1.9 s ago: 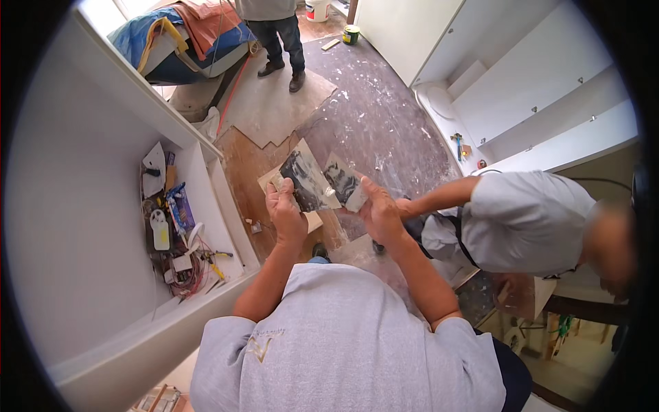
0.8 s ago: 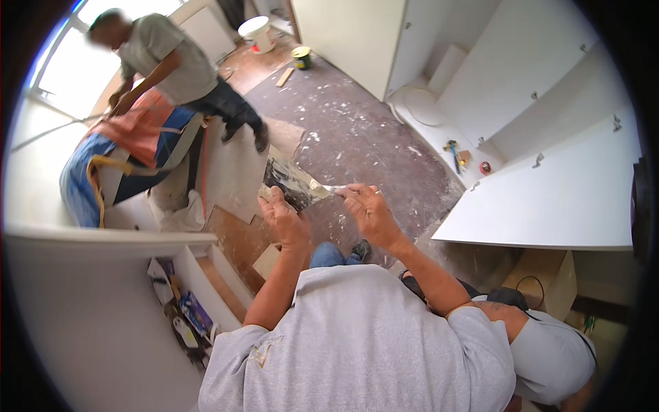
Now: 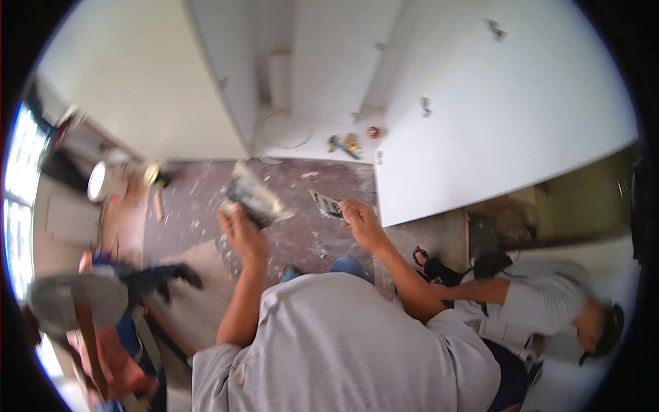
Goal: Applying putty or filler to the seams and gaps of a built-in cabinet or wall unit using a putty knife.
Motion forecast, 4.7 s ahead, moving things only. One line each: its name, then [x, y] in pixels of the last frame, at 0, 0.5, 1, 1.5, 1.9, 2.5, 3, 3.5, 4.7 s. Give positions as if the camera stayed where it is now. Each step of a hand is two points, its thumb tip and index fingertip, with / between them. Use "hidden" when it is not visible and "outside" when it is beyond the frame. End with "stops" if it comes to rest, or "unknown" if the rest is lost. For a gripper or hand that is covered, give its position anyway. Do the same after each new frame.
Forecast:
wide metal scraper loaded with putty: [253, 198] [274, 178] [335, 155] [353, 103] [324, 63] [382, 94] [399, 76] [428, 104] [426, 95]
smaller metal putty scraper: [327, 205] [538, 211] [533, 212] [429, 93] [377, 51] [424, 154] [456, 157] [463, 125] [466, 116]
tall white cabinet door: [494, 108] [494, 108] [522, 120] [416, 53] [400, 27] [406, 23] [420, 34] [433, 41] [430, 38]
left hand: [237, 205]/[236, 201] [262, 179]/[260, 173] [325, 149]/[329, 142] [349, 94]/[360, 92] [322, 62]/[333, 59] [375, 79]/[380, 78] [398, 65]/[402, 66] [427, 91]/[430, 95] [421, 87]/[424, 88]
right hand: [340, 206]/[334, 204] [557, 229]/[552, 205] [537, 198]/[532, 192] [447, 91]/[432, 77] [409, 54]/[385, 39] [440, 164]/[431, 148] [469, 164]/[462, 149] [473, 130]/[465, 127] [472, 119]/[465, 115]

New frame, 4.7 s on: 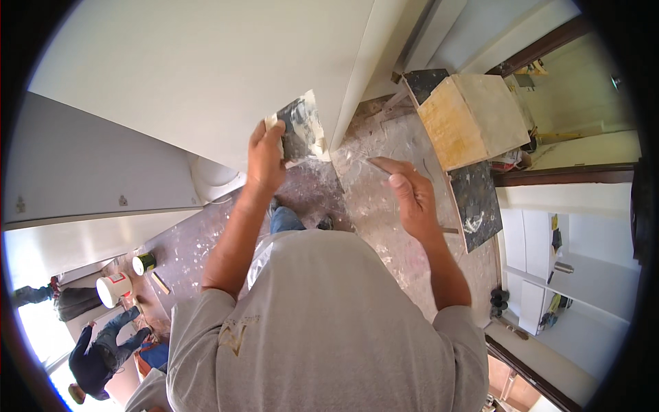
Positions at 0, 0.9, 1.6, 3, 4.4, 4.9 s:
wide metal scraper loaded with putty: [301, 130] [317, 128] [315, 123] [242, 126] [243, 126] [237, 130]
smaller metal putty scraper: [379, 168] [389, 153] [380, 166] [341, 119] [347, 91] [347, 104]
left hand: [286, 122]/[293, 116] [300, 117]/[305, 111] [297, 111]/[301, 107] [247, 105]/[251, 101] [247, 106]/[247, 106] [241, 109]/[242, 106]
right hand: [391, 175]/[378, 159] [395, 190]/[388, 174] [385, 190]/[381, 175] [349, 125]/[343, 116] [336, 99]/[345, 90] [338, 112]/[344, 102]

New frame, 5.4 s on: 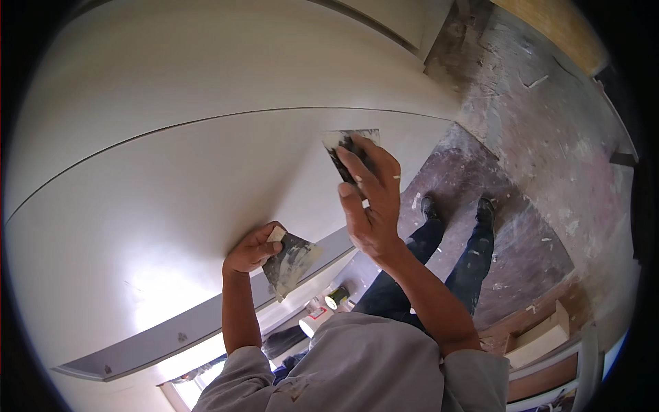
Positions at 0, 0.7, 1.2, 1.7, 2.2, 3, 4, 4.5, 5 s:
smaller metal putty scraper: [350, 149] [329, 119] [322, 118] [321, 118] [320, 117] [318, 117] [316, 115] [317, 115] [310, 118]
right hand: [342, 182]/[342, 152] [317, 155]/[314, 124] [309, 153]/[308, 123] [307, 154]/[306, 124] [305, 152]/[305, 123] [304, 153]/[302, 123] [303, 150]/[300, 121] [299, 150]/[297, 122] [296, 153]/[293, 123]

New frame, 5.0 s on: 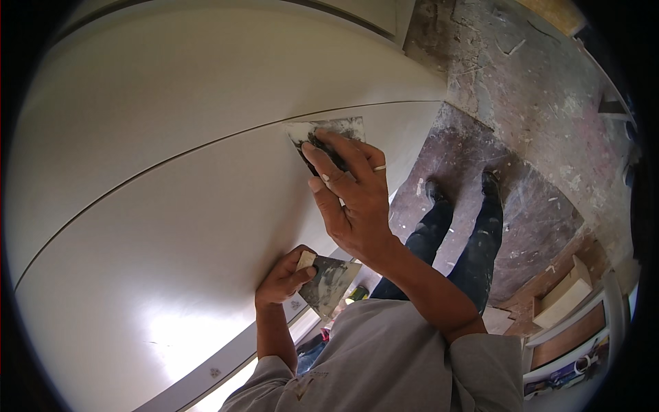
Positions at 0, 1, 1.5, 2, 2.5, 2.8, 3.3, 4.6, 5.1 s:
wide metal scraper loaded with putty: [328, 283] [328, 283] [328, 283] [328, 284] [327, 283] [326, 281] [373, 231] [275, 300] [337, 280]
smaller metal putty scraper: [324, 139] [321, 137] [328, 136] [321, 134] [340, 163] [371, 205] [427, 246] [337, 125] [394, 241]
left hand: [314, 269]/[315, 263] [314, 268]/[316, 263] [316, 268]/[316, 260] [315, 270]/[316, 261] [315, 268]/[314, 259] [314, 266]/[316, 258] [354, 234]/[356, 216] [253, 299]/[253, 286] [313, 278]/[314, 260]
right hand: [316, 178]/[308, 148] [327, 177]/[318, 146] [335, 172]/[327, 143] [324, 174]/[315, 145] [361, 196]/[350, 171] [394, 230]/[378, 207] [431, 284]/[424, 263] [338, 158]/[328, 129] [422, 258]/[403, 241]

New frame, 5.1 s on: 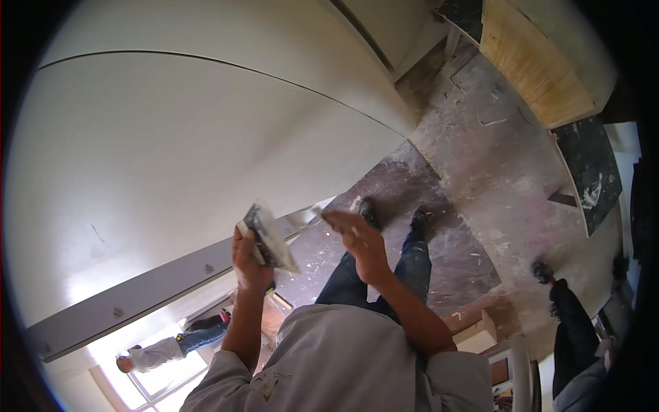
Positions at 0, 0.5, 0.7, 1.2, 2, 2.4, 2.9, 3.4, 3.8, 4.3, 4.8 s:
wide metal scraper loaded with putty: [267, 237] [278, 250] [264, 266] [263, 287] [262, 281] [281, 248] [272, 266] [260, 278] [270, 265] [267, 269] [264, 271]
smaller metal putty scraper: [325, 214] [373, 212] [357, 164] [321, 120] [304, 135] [316, 269] [325, 144] [291, 167] [325, 285] [378, 271] [367, 236]
left hand: [248, 228]/[253, 215] [258, 246]/[261, 229] [246, 265]/[248, 252] [249, 287]/[250, 276] [246, 281]/[248, 270] [261, 252]/[261, 238] [255, 267]/[256, 256] [244, 280]/[245, 271] [249, 267]/[254, 253] [248, 267]/[249, 255] [246, 269]/[249, 258]
right hand: [343, 234]/[332, 217] [388, 222]/[376, 208] [371, 167]/[360, 148] [327, 123]/[327, 104] [315, 148]/[313, 127] [330, 278]/[316, 255] [333, 136]/[334, 117] [302, 166]/[300, 142] [332, 292]/[327, 270] [389, 272]/[382, 249] [371, 229]/[368, 213]

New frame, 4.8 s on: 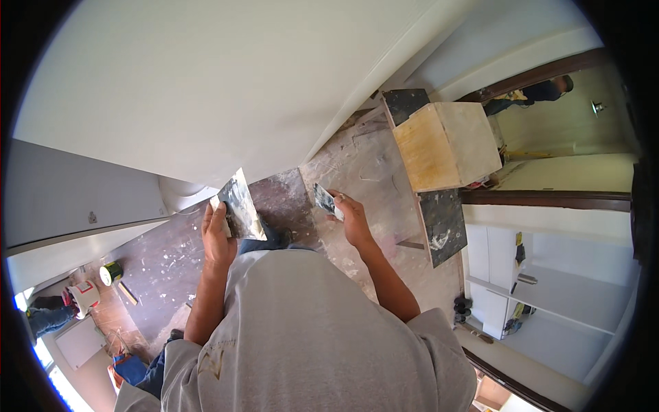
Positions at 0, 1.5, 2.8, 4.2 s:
wide metal scraper loaded with putty: [239, 207] [334, 272] [381, 317] [399, 242]
smaller metal putty scraper: [327, 201] [373, 121] [412, 219] [427, 164]
left hand: [221, 201]/[226, 192] [325, 285]/[318, 277] [376, 332]/[366, 326] [397, 257]/[392, 251]
right hand: [339, 194]/[329, 188] [377, 122]/[371, 111] [419, 194]/[405, 211] [433, 148]/[427, 157]

